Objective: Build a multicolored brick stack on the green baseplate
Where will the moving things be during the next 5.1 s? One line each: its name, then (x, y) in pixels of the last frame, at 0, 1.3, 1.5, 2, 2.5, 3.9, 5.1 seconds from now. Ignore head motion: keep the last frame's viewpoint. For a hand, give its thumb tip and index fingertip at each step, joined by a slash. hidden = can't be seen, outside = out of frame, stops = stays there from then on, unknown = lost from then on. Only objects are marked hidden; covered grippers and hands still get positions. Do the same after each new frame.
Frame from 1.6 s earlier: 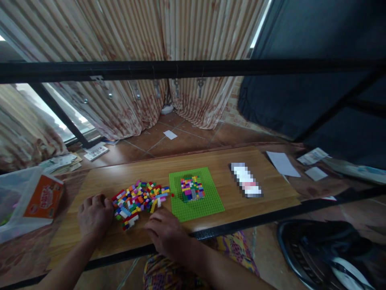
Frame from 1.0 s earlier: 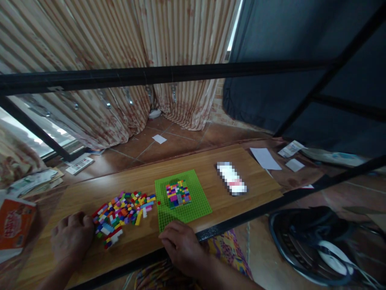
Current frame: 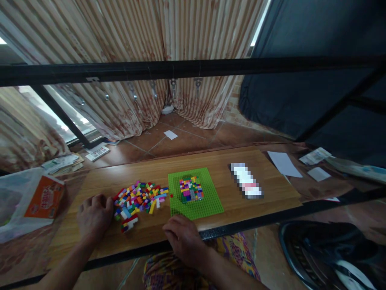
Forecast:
long red brick: (129, 219) (129, 219) (129, 219) hidden hidden (161, 223) (139, 220)
short white brick: (125, 225) (125, 225) (125, 225) hidden hidden (165, 233) (145, 224)
white brick: (133, 222) (133, 222) (133, 222) hidden hidden (166, 226) (161, 204)
left hand: (111, 198)/(105, 198) (110, 200)/(106, 200) (109, 201)/(106, 200) (110, 201)/(105, 200) (109, 202)/(105, 200) (164, 229)/(161, 227) (143, 219)/(142, 220)
right hand: (165, 231)/(162, 235) (152, 214)/(152, 205) (157, 213)/(154, 210) (122, 240)/(122, 230) (131, 232)/(131, 228) (165, 226)/(165, 220) (162, 206)/(159, 206)

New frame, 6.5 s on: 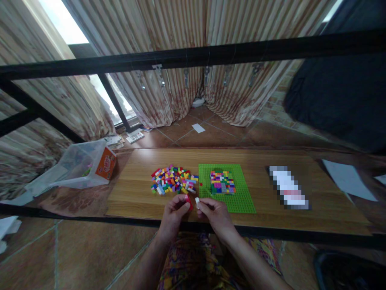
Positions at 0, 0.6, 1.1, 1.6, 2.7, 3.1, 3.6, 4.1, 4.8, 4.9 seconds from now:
long red brick: (189, 202) (171, 192) (174, 195) (172, 200) stops
short white brick: (197, 201) (216, 186) (223, 186) (218, 188) hidden hidden hidden hidden hidden hidden
left hand: (192, 204)/(189, 202) (174, 196)/(173, 194) (172, 193)/(169, 187) (212, 202)/(213, 187) (214, 202)/(219, 185) (212, 200)/(221, 187) (209, 201)/(218, 185) (189, 209)/(194, 197) (190, 193)/(193, 189) (189, 194)/(193, 191)
right hand: (198, 202)/(195, 203) (218, 188)/(217, 192) (226, 184)/(225, 186) (220, 184)/(230, 175) (228, 181)/(233, 175) (229, 183)/(232, 176) (231, 181)/(231, 176) (233, 183)/(234, 177) (225, 199)/(221, 194) (219, 201)/(215, 196)

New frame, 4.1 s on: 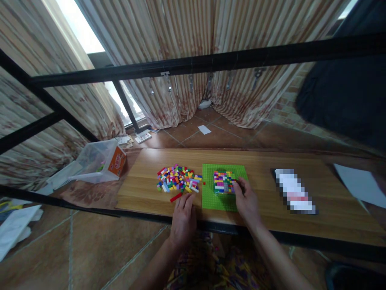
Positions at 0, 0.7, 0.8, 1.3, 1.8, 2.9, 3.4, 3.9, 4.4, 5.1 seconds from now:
white brick: (195, 189) (195, 189) (196, 191) (209, 197) (207, 201) (221, 196) (220, 191) (221, 190) stops
small dark green brick: hidden hidden hidden (204, 198) (202, 199) (198, 186) hidden hidden hidden hidden
left hand: (192, 206)/(196, 195) (193, 191)/(196, 188) (193, 193)/(196, 190) (206, 204)/(205, 196) (205, 205)/(204, 197) (204, 196)/(207, 189) (216, 193)/(219, 193) (216, 190)/(217, 190) stops
right hand: (236, 183)/(238, 178) (226, 199)/(223, 193) (221, 200)/(217, 195) (209, 198)/(207, 195) (208, 204)/(206, 203) (224, 195)/(223, 194) (229, 191)/(226, 190) (234, 190)/(232, 189) (234, 188)/(233, 185) (224, 184)/(235, 176)

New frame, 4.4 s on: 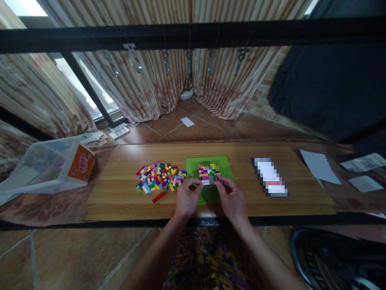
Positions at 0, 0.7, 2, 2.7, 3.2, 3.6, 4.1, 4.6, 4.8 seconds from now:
left hand: (201, 185)/(203, 185) (201, 184)/(202, 183) (188, 181)/(193, 182) (196, 180)/(202, 177) (200, 178)/(200, 176) (203, 177)/(200, 175) (189, 175)/(187, 175) (178, 185)/(183, 183) (181, 185)/(185, 185)
right hand: (218, 182)/(218, 179) (209, 179)/(218, 169) (235, 184)/(232, 180) (234, 184)/(230, 180) (233, 185)/(229, 181) (231, 185)/(228, 181) stops

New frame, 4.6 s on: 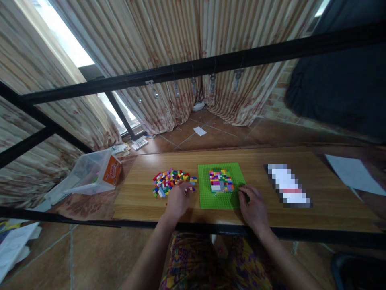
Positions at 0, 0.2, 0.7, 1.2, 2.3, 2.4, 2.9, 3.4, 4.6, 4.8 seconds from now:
small pink brick: hidden hidden hidden hidden (199, 182) (205, 185) (210, 184) (212, 182) stops
left hand: (189, 190)/(194, 188) (193, 191)/(196, 191) (184, 190)/(188, 190) (189, 196)/(193, 195) (199, 184)/(202, 187) (205, 187)/(206, 189) (211, 185)/(213, 187) stops

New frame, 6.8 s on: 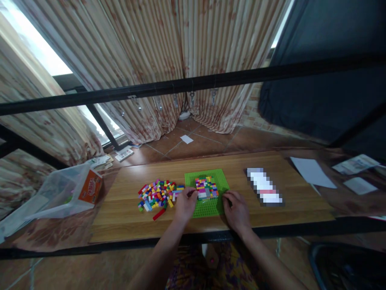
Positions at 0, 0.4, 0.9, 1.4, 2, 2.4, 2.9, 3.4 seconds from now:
green baseplate with brick stack: (207, 193) (209, 192) (219, 198) (215, 198) (212, 195) stops
white brick: (202, 195) (203, 194) (209, 183) (207, 183) (201, 181) stops
left hand: (198, 193)/(199, 192) (203, 204)/(200, 185) (201, 186)/(206, 176) (199, 209)/(199, 197) (200, 212)/(202, 202) (202, 213)/(202, 203) (204, 217)/(204, 204) (204, 217)/(203, 204)
right hand: (225, 198)/(222, 197) (227, 202)/(222, 200) (207, 230)/(201, 227) (227, 194)/(229, 186) (211, 189)/(215, 177) (212, 189)/(214, 179) stops

